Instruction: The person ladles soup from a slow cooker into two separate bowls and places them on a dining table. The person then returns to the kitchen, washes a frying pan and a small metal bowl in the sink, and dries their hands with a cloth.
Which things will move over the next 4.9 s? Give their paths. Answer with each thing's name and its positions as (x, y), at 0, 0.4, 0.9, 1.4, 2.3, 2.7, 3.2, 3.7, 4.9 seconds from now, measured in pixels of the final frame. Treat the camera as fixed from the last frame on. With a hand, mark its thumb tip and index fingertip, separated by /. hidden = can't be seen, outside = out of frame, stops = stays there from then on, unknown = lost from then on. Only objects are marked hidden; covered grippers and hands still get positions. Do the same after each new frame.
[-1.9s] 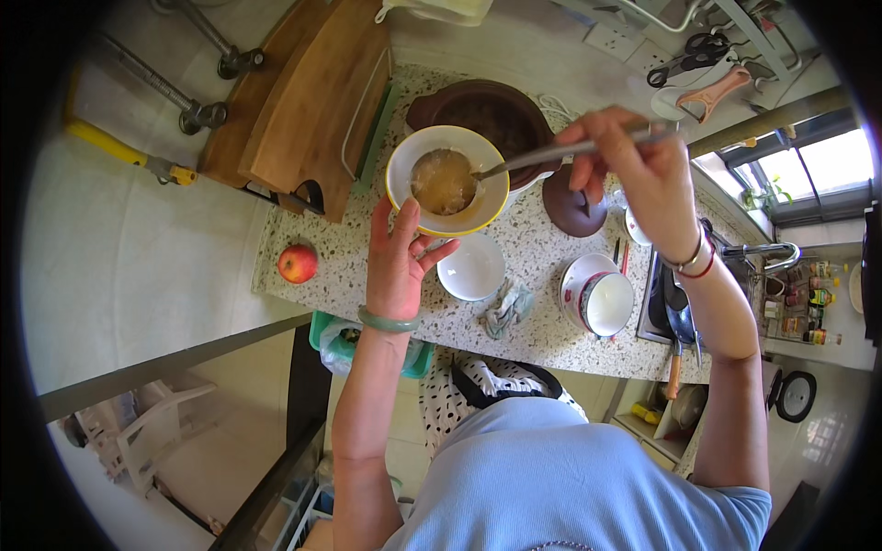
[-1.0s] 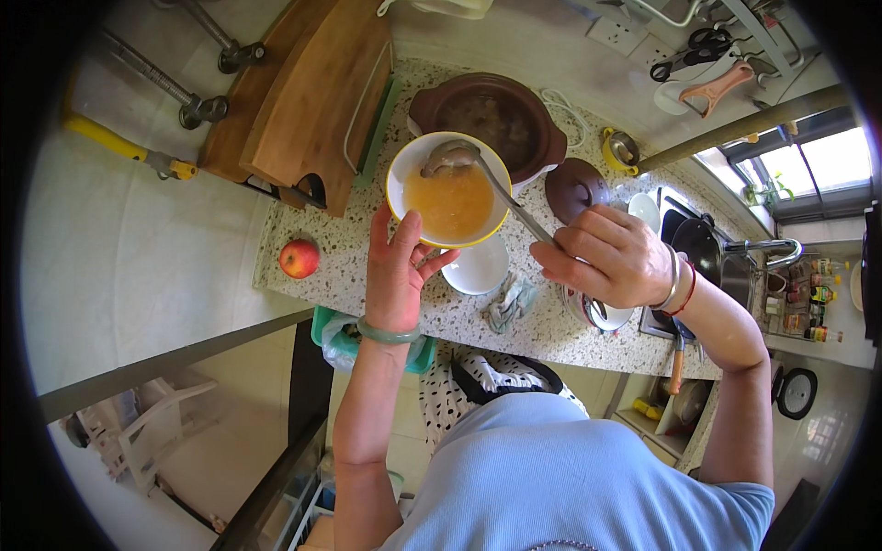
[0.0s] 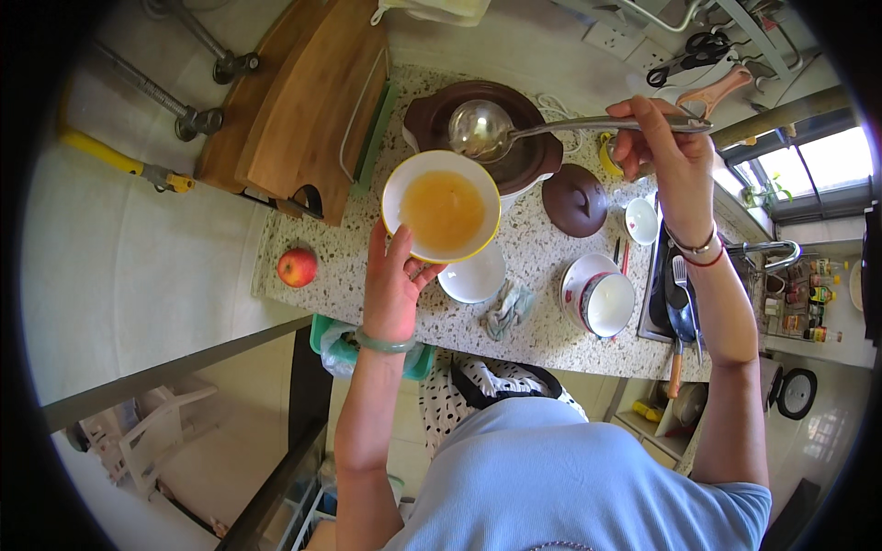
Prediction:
yellow-rimmed white bowl: (441, 207) (417, 223) (410, 222) (413, 218) (420, 209) (418, 214) (416, 216) stops
steel soup ladle: (540, 129) (535, 138) (488, 161) (508, 143) (519, 132) (507, 146) (513, 140) (512, 145) (505, 150)
left hand: (402, 228)/(405, 209) (373, 244)/(386, 228) (364, 247)/(385, 230) unknown
right hand: (639, 103)/(611, 113) (562, 184)/(559, 173) (495, 183)/(492, 175) (528, 121)/(517, 139) (563, 111)/(549, 126) (521, 145)/(515, 142) (559, 110)/(542, 127) (566, 118)/(547, 131) (519, 152)/(518, 151)

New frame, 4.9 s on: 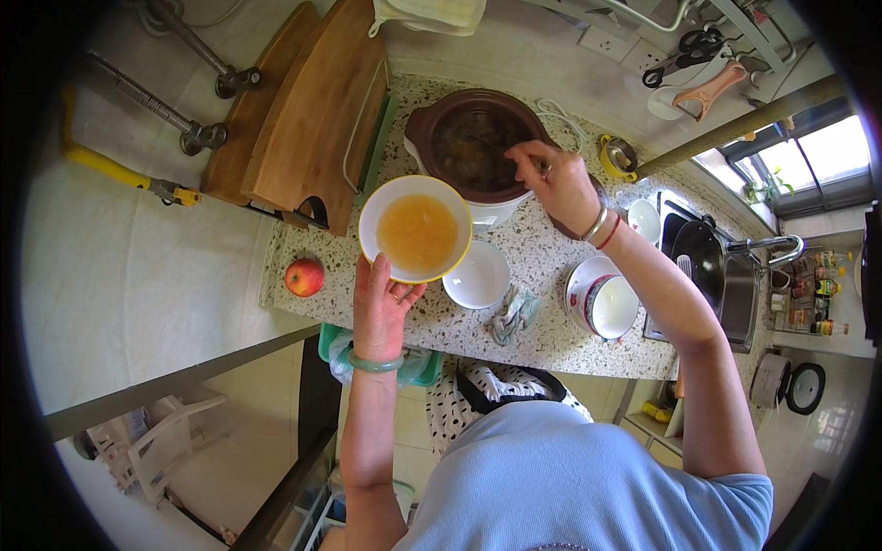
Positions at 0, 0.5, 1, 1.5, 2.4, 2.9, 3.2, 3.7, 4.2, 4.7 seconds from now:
yellow-rimmed white bowl: (416, 229) (419, 228) (417, 228) (417, 229) (416, 226) (425, 216) (431, 204) (418, 223) (424, 221) (411, 231)
steel soup ladle: (504, 157) (512, 143) (501, 136) (504, 177) (516, 150) (528, 132) (536, 114) (526, 140) (500, 172) (513, 147)
left hand: (381, 257)/(385, 240) (379, 254)/(391, 238) (376, 256)/(389, 240) (382, 256)/(387, 238) (380, 254)/(388, 239) (386, 241)/(397, 230) (393, 229)/(404, 220) (378, 250)/(391, 236) (385, 251)/(395, 233) (373, 261)/(391, 244)
right hand: (518, 159)/(517, 158) (549, 125)/(537, 139) (524, 170)/(521, 160) (527, 191)/(524, 185) (568, 125)/(548, 139) (591, 97)/(570, 117) (622, 69)/(592, 90) (580, 122)/(561, 132) (507, 184)/(511, 176) (552, 119)/(537, 134)

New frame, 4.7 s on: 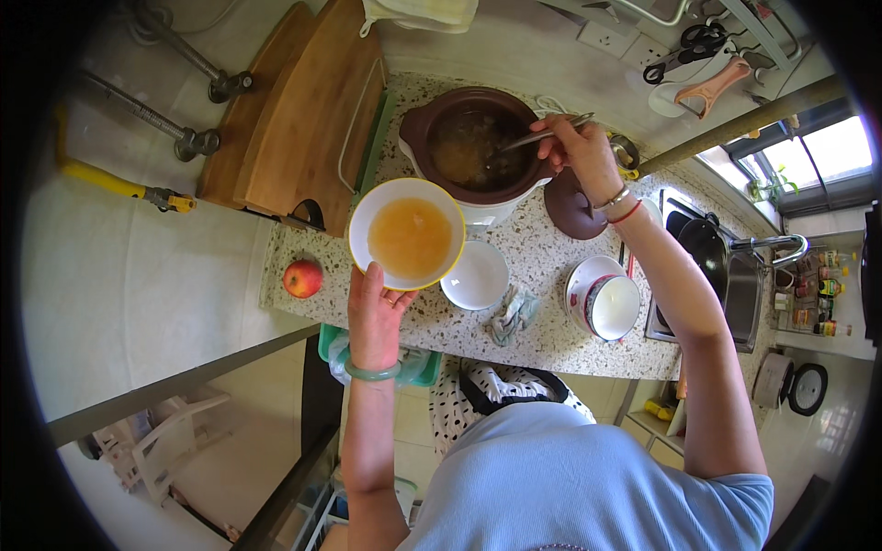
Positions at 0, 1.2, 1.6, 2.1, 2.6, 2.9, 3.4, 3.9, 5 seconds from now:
yellow-rimmed white bowl: (407, 234) (414, 234) (413, 236) (414, 236) (416, 229) (418, 227) (428, 208) (438, 207) (436, 210)
steel soup ladle: (510, 146) (504, 159) (516, 146) (511, 155) (515, 139) (523, 140) (528, 122) (482, 209) (503, 210)
left hand: (368, 265)/(387, 247) (373, 265)/(388, 247) (378, 269)/(384, 245) (378, 269)/(385, 246) (381, 261)/(388, 241) (383, 257)/(391, 240) (392, 238)/(400, 223) stops
right hand: (550, 118)/(534, 133) (516, 172)/(518, 166) (553, 115)/(539, 134) (563, 122)/(544, 136) (566, 109)/(547, 129) (566, 111)/(550, 131) (625, 73)/(592, 93) (538, 265)/(530, 245) (574, 255)/(567, 238)

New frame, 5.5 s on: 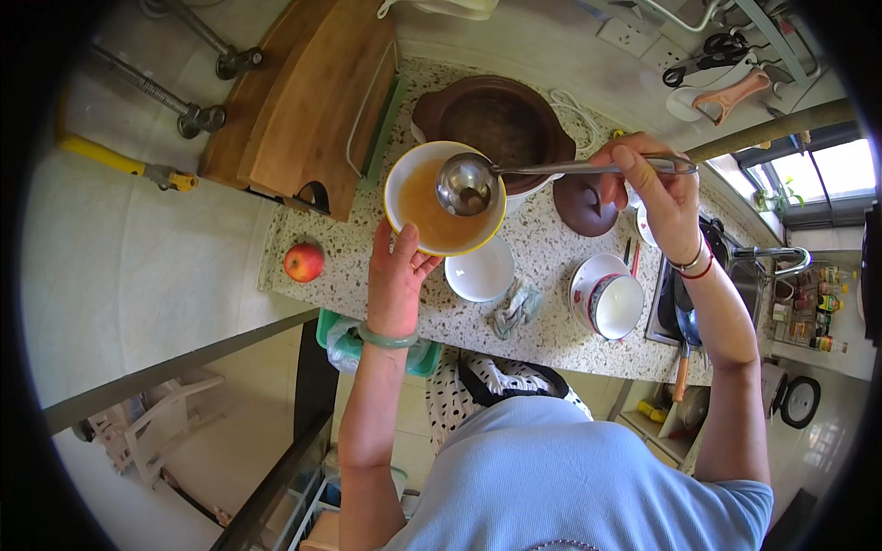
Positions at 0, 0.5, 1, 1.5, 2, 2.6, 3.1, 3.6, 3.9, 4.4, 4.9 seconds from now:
yellow-rimmed white bowl: (445, 198) (433, 209) (420, 218) (416, 221) (426, 219) (429, 216) (442, 199) stops
steel soup ladle: (529, 171) (554, 142) (499, 139) (524, 143) (526, 141) (535, 138) (555, 116) (511, 197) (500, 202) (518, 176) (505, 232)
left hand: (406, 224)/(410, 208) (394, 237)/(405, 218) (374, 249)/(395, 227) (371, 251)/(394, 230) (380, 248)/(400, 227) (384, 245)/(403, 225) (398, 227)/(413, 210) (407, 226)/(418, 208) (403, 232)/(415, 211) stops
right hand: (619, 153)/(597, 161) (597, 180)/(590, 166) (511, 166)/(515, 158) (564, 113)/(547, 132) (559, 114)/(547, 133) (589, 107)/(568, 126) (664, 76)/(629, 91) (585, 213)/(567, 205) (565, 289)/(565, 276) (646, 220)/(619, 216) (570, 302)/(570, 287)

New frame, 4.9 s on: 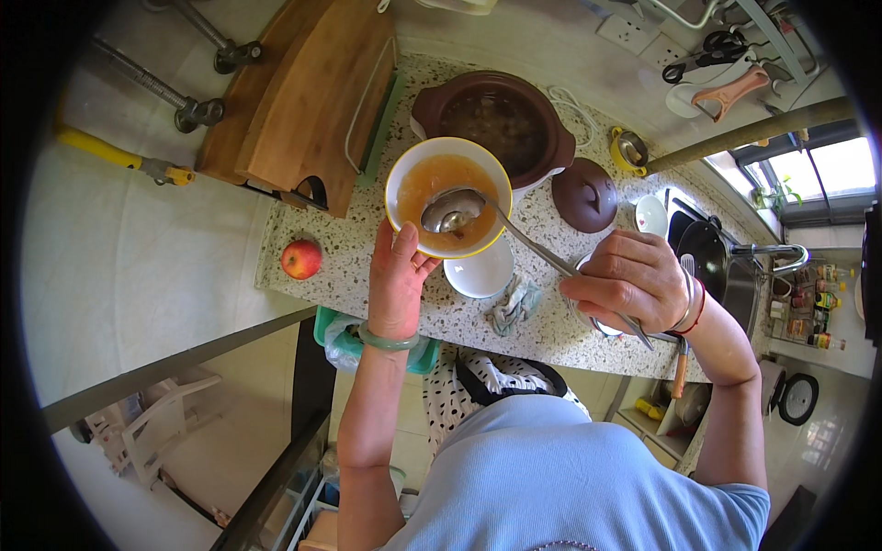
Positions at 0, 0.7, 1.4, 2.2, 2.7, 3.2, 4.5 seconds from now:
yellow-rimmed white bowl: (448, 197) (450, 205) (436, 209) (426, 220) (426, 219) (435, 210) (448, 196)
steel soup ladle: (507, 225) (512, 225) (575, 138) (502, 158) (523, 138) (532, 132) (493, 199)
left hand: (404, 226)/(410, 202) (405, 232)/(409, 209) (394, 236)/(406, 215) (384, 246)/(388, 222) (387, 244)/(387, 218) (398, 236)/(397, 212) (406, 220)/(407, 196)
right hand: (573, 296)/(573, 280) (595, 270)/(589, 258) (631, 162)/(614, 153) (508, 173)/(509, 167) (562, 113)/(545, 130) (586, 102)/(566, 118) (547, 276)/(539, 260)

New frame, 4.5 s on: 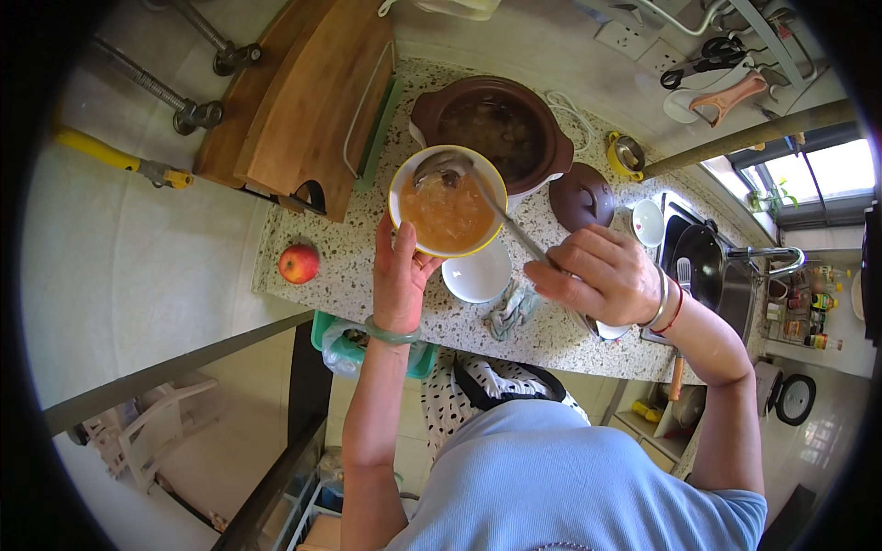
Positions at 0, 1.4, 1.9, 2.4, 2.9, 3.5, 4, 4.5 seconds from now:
yellow-rimmed white bowl: (448, 201) hidden (447, 204) (435, 219) (430, 222) (433, 223) (430, 220) (444, 209)
steel soup ladle: (493, 205) (517, 179) (547, 132) (513, 142) (510, 135) (523, 144) (520, 134) (544, 123)
right hand: (547, 281)/(539, 266) (591, 183)/(573, 190) (629, 133)/(609, 139) (531, 171)/(533, 161) (521, 124)/(516, 136) (562, 118)/(545, 131) (563, 113)/(542, 128) (623, 86)/(595, 105)

